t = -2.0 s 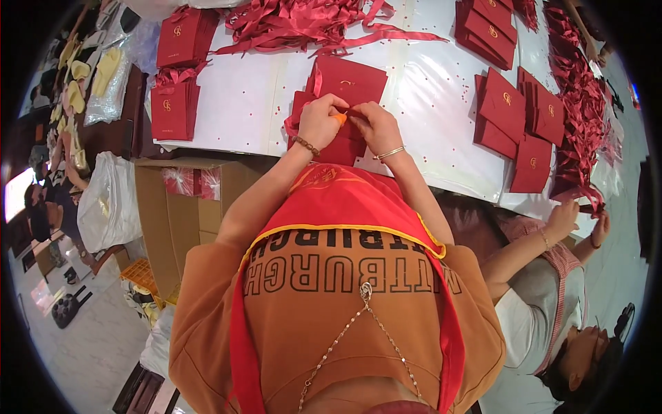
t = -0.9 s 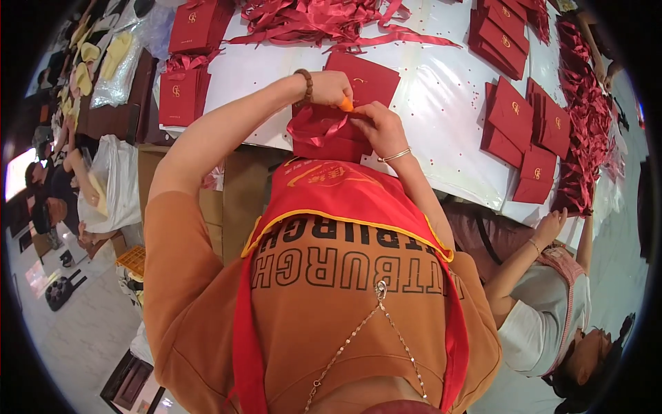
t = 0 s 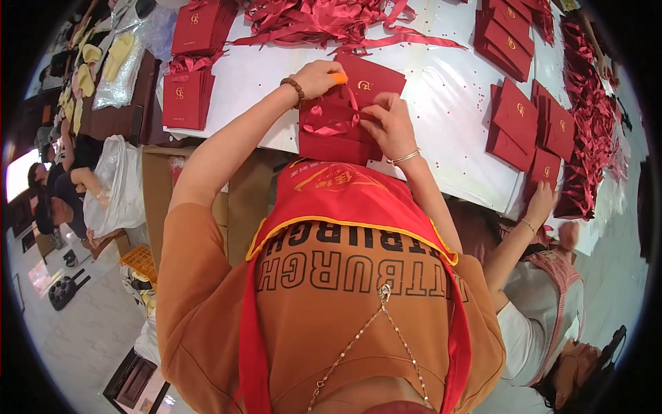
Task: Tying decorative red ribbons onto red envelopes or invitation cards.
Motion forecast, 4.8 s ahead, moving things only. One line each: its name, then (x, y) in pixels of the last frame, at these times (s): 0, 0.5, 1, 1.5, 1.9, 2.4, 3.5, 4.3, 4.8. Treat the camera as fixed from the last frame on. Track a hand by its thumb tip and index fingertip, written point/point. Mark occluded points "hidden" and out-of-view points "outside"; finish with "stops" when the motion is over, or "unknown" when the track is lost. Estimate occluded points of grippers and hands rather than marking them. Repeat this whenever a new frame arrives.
red paper gift bag with gold logo: (339, 132) (324, 131) (352, 121) (366, 130) (369, 128) (363, 129) (365, 131) (367, 138) (366, 139)
red satin ribbon: (331, 128) (332, 117) (400, 57) (366, 85) stops
red satin ribbon: (403, 39) (403, 39) (403, 39) (403, 39) (402, 40) (389, 39) (328, 53) (298, 85) (296, 87)
left hand: (344, 76)/(344, 80) (346, 44)/(353, 46) (369, 100)/(380, 99) (338, 50)/(336, 48) (333, 46)/(331, 44) (330, 50)/(326, 48) (339, 40)/(337, 39) (351, 105)/(350, 101) (355, 106)/(354, 102)
right hand: (365, 122)/(366, 111) (355, 135)/(356, 118) (383, 125)/(385, 102) (425, 102)/(419, 98) (351, 122)/(351, 115) (378, 110)/(382, 99) (365, 109)/(369, 96) (362, 109)/(365, 94) (364, 109)/(364, 95)

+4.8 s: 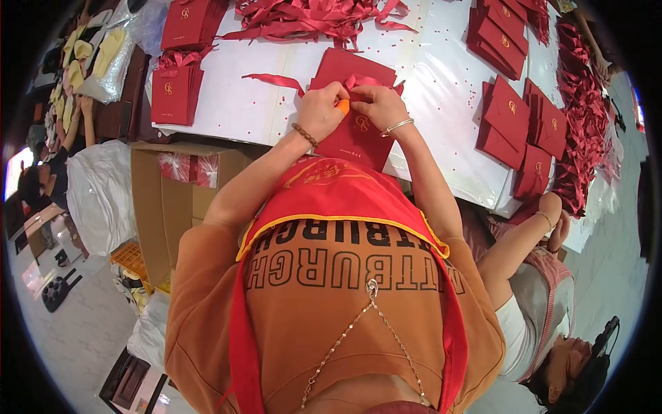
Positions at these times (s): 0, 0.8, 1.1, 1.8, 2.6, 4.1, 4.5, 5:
red satin ribbon: (284, 82) (321, 122) (312, 127) (306, 107) (349, 87) (317, 115) (324, 108) (347, 127)
left hand: (345, 101)/(344, 98) (339, 94)/(329, 89) (335, 104)/(333, 103) (264, 101)/(265, 93) (334, 83)/(337, 79) (363, 106)/(361, 105) (367, 111)/(368, 108) (362, 101)/(357, 98)
right hand: (354, 104)/(353, 90) (348, 114)/(354, 108) (345, 116)/(347, 110) (352, 104)/(360, 95) (348, 105)/(351, 92) (372, 113)/(373, 99) (375, 115)/(376, 102) (370, 119)/(372, 106)

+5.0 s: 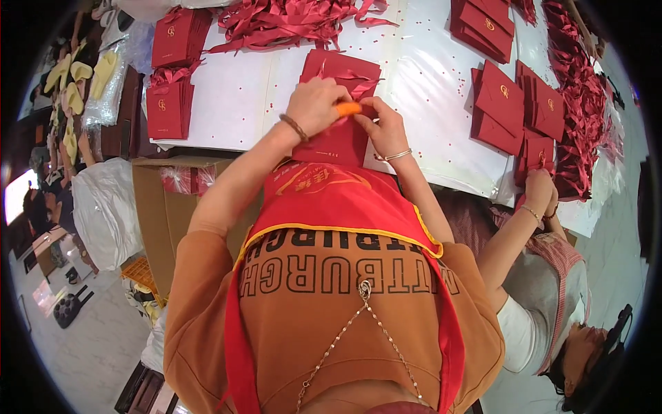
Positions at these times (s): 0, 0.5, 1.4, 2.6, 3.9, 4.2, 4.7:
red paper gift bag with gold logo: (331, 137) (328, 134) (327, 128) (305, 106) (172, 111) (160, 110) (160, 110)
red satin ribbon: (351, 75) (345, 75) (334, 75) hidden hidden hidden hidden
red satin ribbon: (329, 126) (322, 132) (323, 132) (329, 74) (177, 77) (169, 76) (169, 76)
left hand: (347, 100)/(343, 97) (350, 83)/(347, 88) (315, 75)/(313, 74) (288, 64)/(288, 52) (153, 93)/(152, 83) (302, 26)/(300, 16) (280, 56)/(281, 47)
right hand: (358, 117)/(359, 104) (355, 116)/(357, 105) (352, 119)/(356, 108) (345, 101)/(358, 74) (352, 82)/(352, 78) (343, 74)/(343, 70) (354, 68)/(354, 62)

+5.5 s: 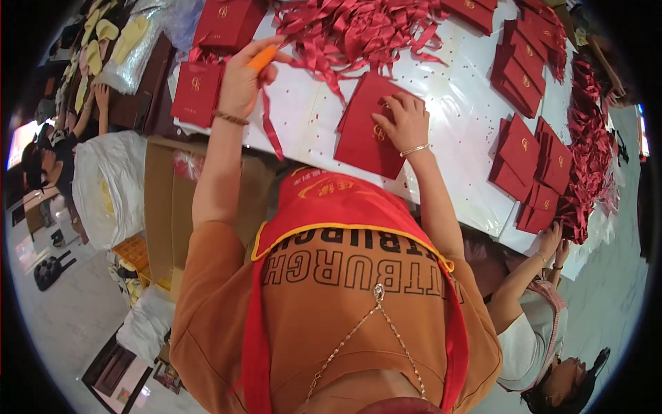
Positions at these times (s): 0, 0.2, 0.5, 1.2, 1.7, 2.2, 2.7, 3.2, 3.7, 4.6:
red paper gift bag with gold logo: (372, 141) (371, 142) (371, 146) (368, 154) (368, 155) (371, 156) (372, 159) (370, 154) (371, 153) (376, 151)
red satin ribbon: (267, 114) (275, 130) (277, 136) (292, 135) (292, 138) (298, 138) (305, 136) (331, 140) (320, 139) (321, 137)
left hand: (270, 49)/(282, 40) (309, 66)/(315, 57) (328, 78)/(334, 77) (357, 122)/(356, 116) (359, 122)/(359, 120) (364, 123)/(367, 118) (365, 125)/(366, 122) (370, 110)/(366, 109) (370, 112)/(374, 113) (374, 104)/(371, 103)
right hand: (378, 116)/(388, 100) (377, 118)/(384, 101) (378, 124)/(385, 107) (372, 126)/(373, 117) (372, 128)/(373, 116) (374, 128)/(375, 117) (374, 128)/(373, 119) (374, 130)/(376, 123) (378, 127)/(380, 118) (380, 125)/(383, 116)

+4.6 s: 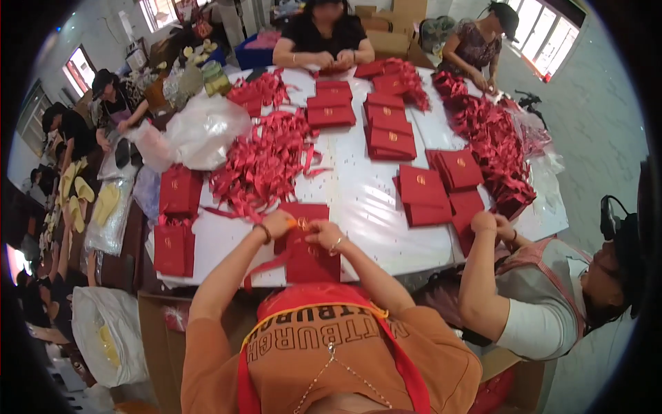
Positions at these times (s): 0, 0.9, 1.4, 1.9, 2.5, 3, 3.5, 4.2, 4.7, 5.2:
red satin ribbon: (269, 265) (269, 267) (301, 236) (270, 267) (267, 268) (265, 273) (287, 257) (285, 253) (272, 228) (299, 226)
left hand: (294, 224)/(294, 225) (296, 242)/(298, 241) (301, 237)/(301, 235) (290, 233)/(293, 233) (287, 242)/(288, 243) (289, 254)/(288, 256) (250, 201)/(259, 196) (262, 278)/(264, 261) (225, 215)/(236, 203) (296, 236)/(298, 232)
right hand: (307, 238)/(307, 230) (311, 240)/(310, 232) (310, 239)/(311, 229) (306, 247)/(304, 240) (302, 249)/(298, 243) (297, 257)/(295, 251) (308, 242)/(308, 234) (307, 242)/(304, 235) (307, 239)/(304, 230) (308, 249)/(305, 238)

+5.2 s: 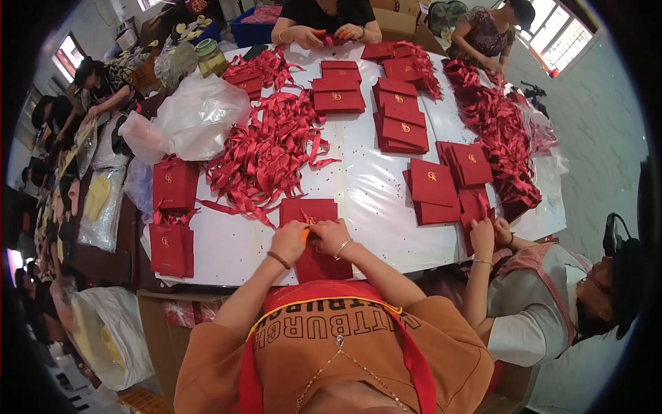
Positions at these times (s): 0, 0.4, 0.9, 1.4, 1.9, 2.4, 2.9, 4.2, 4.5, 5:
red paper gift bag with gold logo: (323, 259) (328, 250) (331, 253) (326, 257) (329, 258) (322, 255) (317, 255) (314, 258) stops
red satin ribbon: (307, 219) (310, 228) (296, 232) (293, 234) (296, 234) (294, 228) (289, 229) (289, 245) (303, 270) (297, 268)
left hand: (305, 230)/(306, 225) (303, 227)/(305, 223) (327, 235)/(327, 231) (334, 237)/(331, 235) (334, 235)/(332, 233) (330, 234)/(327, 232) (328, 236)/(325, 219) (324, 237)/(322, 229) (314, 231)/(310, 229) (316, 233)/(315, 236)
right hand: (316, 242)/(313, 230) (344, 232)/(344, 221) (345, 238)/(345, 230) (343, 236)/(344, 228) (342, 237)/(341, 228) (339, 238)/(336, 228) (335, 243)/(330, 228) (329, 242)/(329, 229) (327, 246)/(325, 234) (324, 246)/(324, 235)

